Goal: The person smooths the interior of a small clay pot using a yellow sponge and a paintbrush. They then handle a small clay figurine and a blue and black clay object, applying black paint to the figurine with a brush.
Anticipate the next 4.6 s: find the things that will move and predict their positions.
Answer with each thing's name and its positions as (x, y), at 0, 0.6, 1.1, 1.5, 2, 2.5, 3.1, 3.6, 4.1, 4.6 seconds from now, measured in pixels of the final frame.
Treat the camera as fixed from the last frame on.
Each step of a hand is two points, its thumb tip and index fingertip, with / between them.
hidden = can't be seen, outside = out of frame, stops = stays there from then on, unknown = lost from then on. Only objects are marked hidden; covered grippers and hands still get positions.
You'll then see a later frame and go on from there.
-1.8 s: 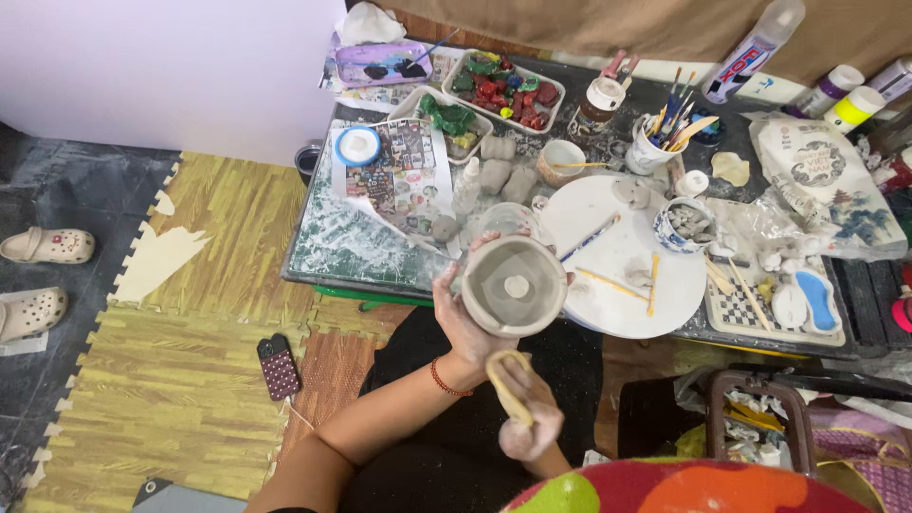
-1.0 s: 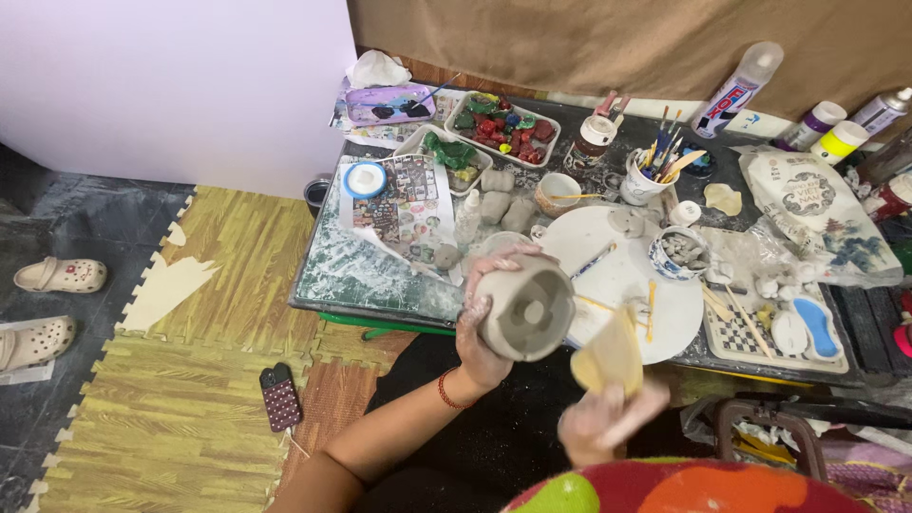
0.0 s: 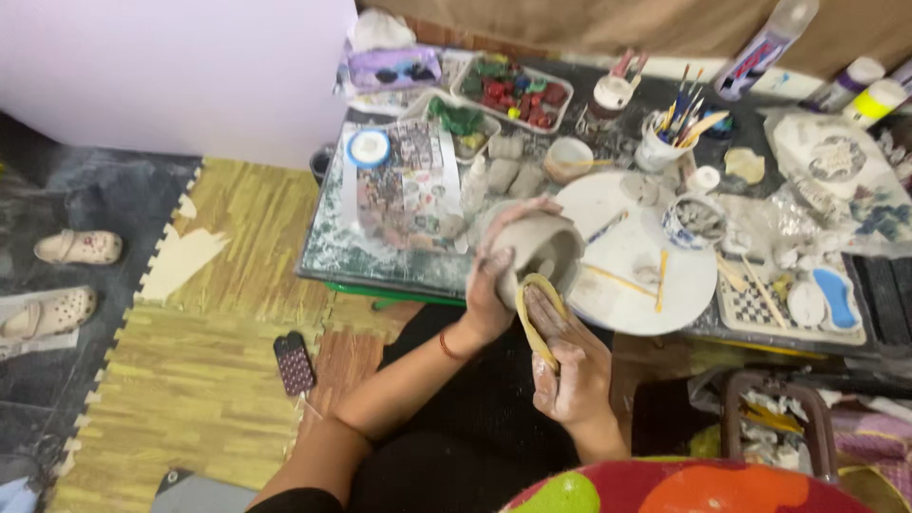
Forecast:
small gray clay pot: (537, 259) (521, 278) (529, 294) (526, 292) (546, 306) (555, 330) (557, 321) (550, 311) (539, 306) (540, 304)
round yellow sponge: (539, 318) (554, 298) (587, 341) (555, 315) (582, 283) (631, 276) (573, 167) (532, 144) stops
blue-handled paintbrush: (606, 228) (606, 228) (606, 228) (606, 228) (606, 228) (606, 228) (606, 228) (580, 221) (578, 210) (575, 197)
left hand: (507, 257)/(542, 206) (488, 268)/(527, 238) (508, 308)/(529, 275) (501, 298)/(523, 265) (529, 280)/(563, 272) (517, 301)/(552, 289) (511, 295)/(554, 285) (507, 285)/(550, 279) (497, 294)/(534, 268) (502, 294)/(532, 272)
right hand: (544, 347)/(550, 337) (562, 322)/(565, 311) (610, 377)/(607, 380) (568, 361)/(572, 357) (625, 325)/(642, 322) (677, 296)/(688, 305) (600, 174)/(604, 171) (622, 221)/(620, 206) (611, 212)/(615, 203) (565, 221)/(570, 214)

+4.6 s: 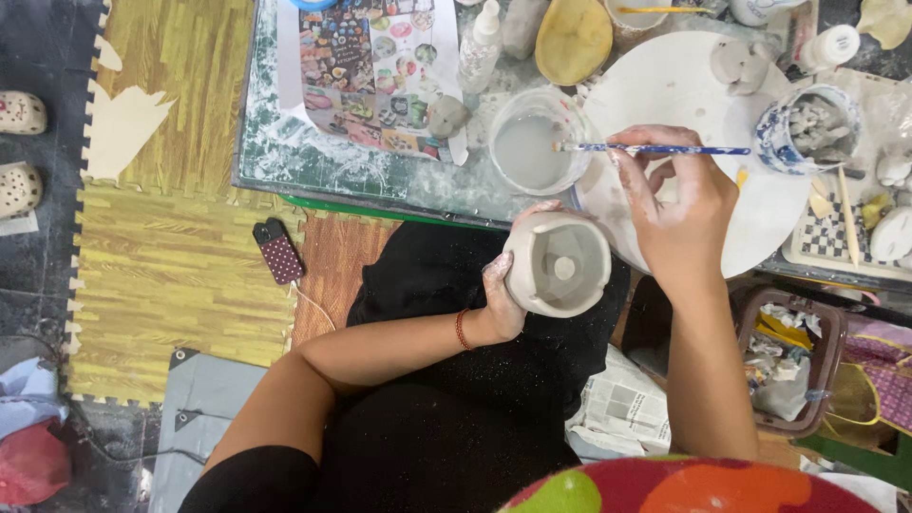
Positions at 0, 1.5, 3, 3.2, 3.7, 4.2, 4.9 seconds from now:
small gray clay pot: (559, 264) (553, 296) (581, 330) (581, 333) (578, 332) (576, 322) (571, 299)
blue-handled paintbrush: (656, 148) (595, 397) (731, 352) (732, 351) (733, 349) (722, 384) (701, 408)
left hand: (508, 251)/(555, 211) (534, 364)/(526, 274) (538, 335)/(612, 300) (535, 335)/(610, 303) (530, 332)/(605, 304) (528, 299)/(598, 286) (520, 272)/(581, 237)
right hand: (620, 152)/(631, 143) (597, 395)/(610, 410) (713, 341)/(706, 336) (716, 342)/(708, 336) (726, 339)/(713, 342) (714, 363)/(724, 355) (700, 383)/(721, 380)

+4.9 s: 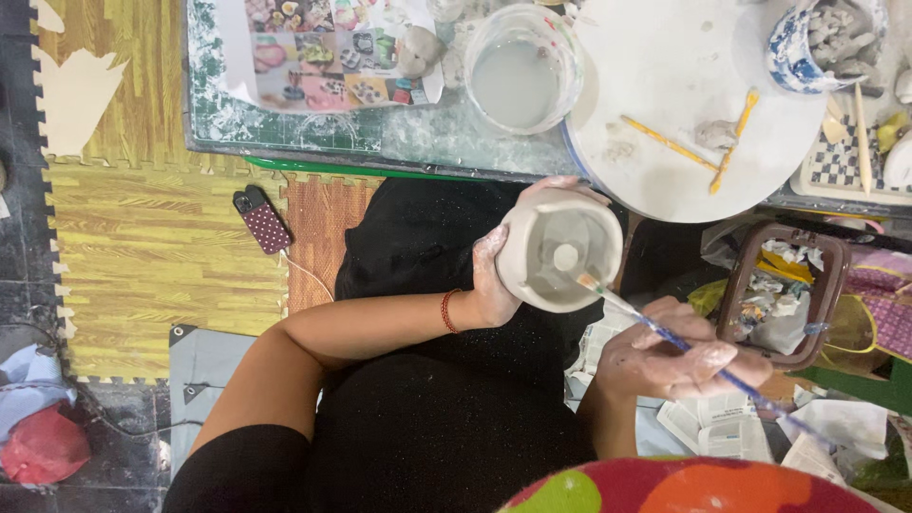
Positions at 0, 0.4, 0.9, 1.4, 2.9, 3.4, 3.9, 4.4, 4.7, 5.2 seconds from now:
small gray clay pot: (560, 251) (558, 238) (556, 237) (555, 238) (556, 255) (559, 257) (560, 256) (558, 255) (558, 255) (537, 248)
blue-handled paintbrush: (705, 362) (611, 356) (616, 353) (611, 351) (648, 355) (617, 356) (615, 356) (597, 352) (609, 351) (679, 316)
left hand: (501, 224)/(571, 178) (503, 237)/(534, 212) (517, 257)/(543, 232) (520, 273)/(528, 236) (490, 221)/(586, 192) (497, 221)/(591, 202) (500, 217)/(593, 200) (496, 216)/(591, 196) (497, 218)/(590, 195) (473, 227)/(557, 183)
right hand: (705, 335)/(729, 330) (622, 375)/(621, 355) (638, 362)/(620, 349) (632, 353)/(628, 352) (683, 381)/(710, 369) (637, 385)/(632, 375) (629, 379)/(629, 371) (589, 378)/(601, 359) (601, 377)/(610, 359) (697, 357)/(708, 348)

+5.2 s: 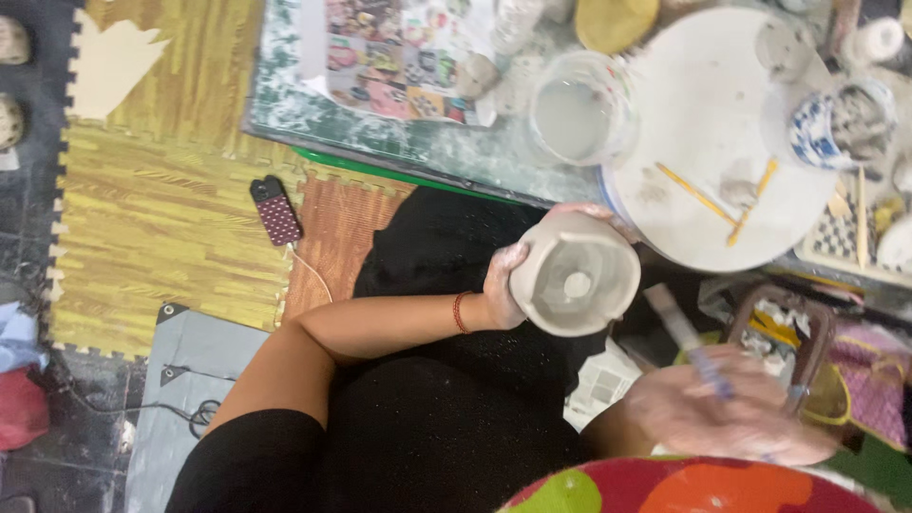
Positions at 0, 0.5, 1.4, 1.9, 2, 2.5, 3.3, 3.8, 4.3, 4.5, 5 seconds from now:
small gray clay pot: (576, 274) (479, 205) (480, 153) (473, 173) (474, 176) (454, 113) (311, 107) (271, 155) (252, 150) (249, 149) (290, 69)
blue-handled paintbrush: (698, 356) (627, 129) (580, 154) stops
left hand: (521, 245)/(599, 217) (410, 193)/(454, 121) (411, 140)/(451, 109) (355, 152)/(378, 117) (342, 161)/(364, 130) (273, 157)/(286, 121) (255, 160)/(269, 121) (257, 217)/(256, 196) (227, 207)/(236, 174) (207, 207)/(229, 165) (209, 134)/(243, 88)
right hand: (711, 396)/(720, 390) (638, 153)/(691, 142) (445, 217)/(533, 121) (463, 212)/(511, 158) (483, 208)/(498, 158) (470, 159)/(482, 99) (296, 171)/(345, 61) (266, 195)/(287, 85) (248, 196)/(280, 83) (250, 200)/(274, 88) (296, 143)/(319, 21)

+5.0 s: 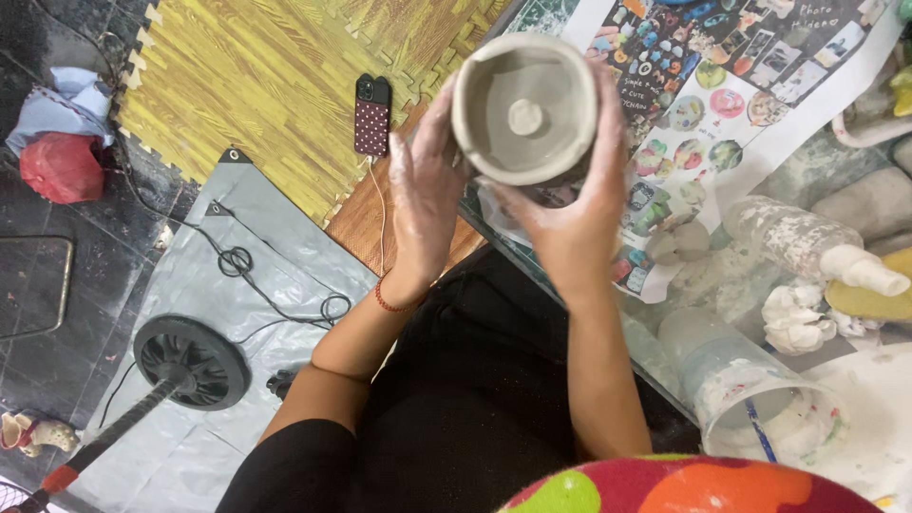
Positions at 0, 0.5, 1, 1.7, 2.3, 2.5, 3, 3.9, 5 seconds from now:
left hand: (389, 140)/(450, 75) (381, 159)/(443, 95) (366, 183)/(414, 104) (379, 177)/(418, 95) (425, 118)/(432, 25) (536, 171)/(439, 12) (548, 165)/(426, 15) (564, 161)/(441, 3) (559, 158)/(493, 30)
right hand: (472, 183)/(603, 86) (494, 180)/(599, 79) (487, 179)/(592, 78) (479, 158)/(594, 68) (486, 168)/(602, 85) (513, 172)/(629, 88) (521, 171)/(631, 93) (527, 171)/(590, 88) (529, 171)/(591, 92)

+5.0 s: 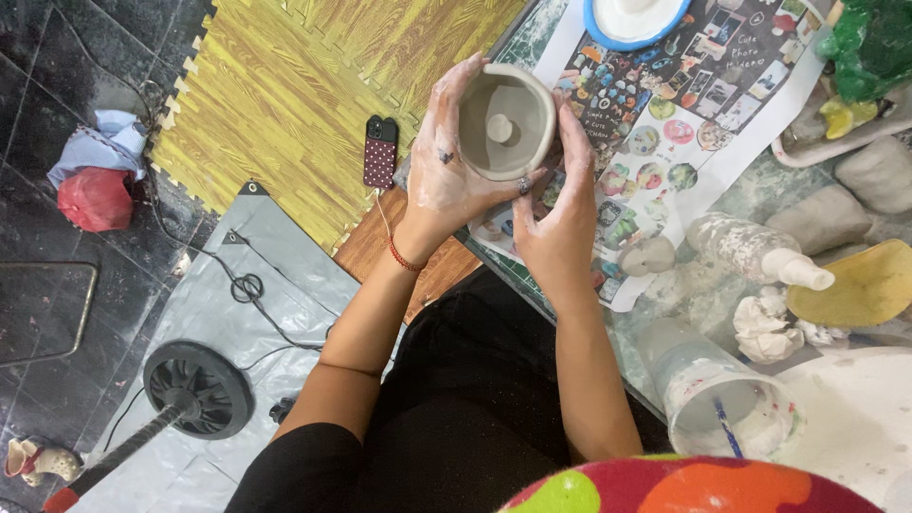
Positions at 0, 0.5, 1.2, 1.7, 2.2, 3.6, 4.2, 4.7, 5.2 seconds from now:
small gray clay pot: (502, 123) (532, 118) stops
small gray clay lump: hidden hidden outside outside hidden outside outside (862, 512) (872, 508)
left hand: (541, 171)/(474, 61) (538, 183)/(477, 61) outside outside outside outside outside outside outside/(868, 512)
right hand: (515, 183)/(562, 111) (606, 178)/(653, 130) outside outside outside outside outside outside/(845, 499) outside/(868, 501)

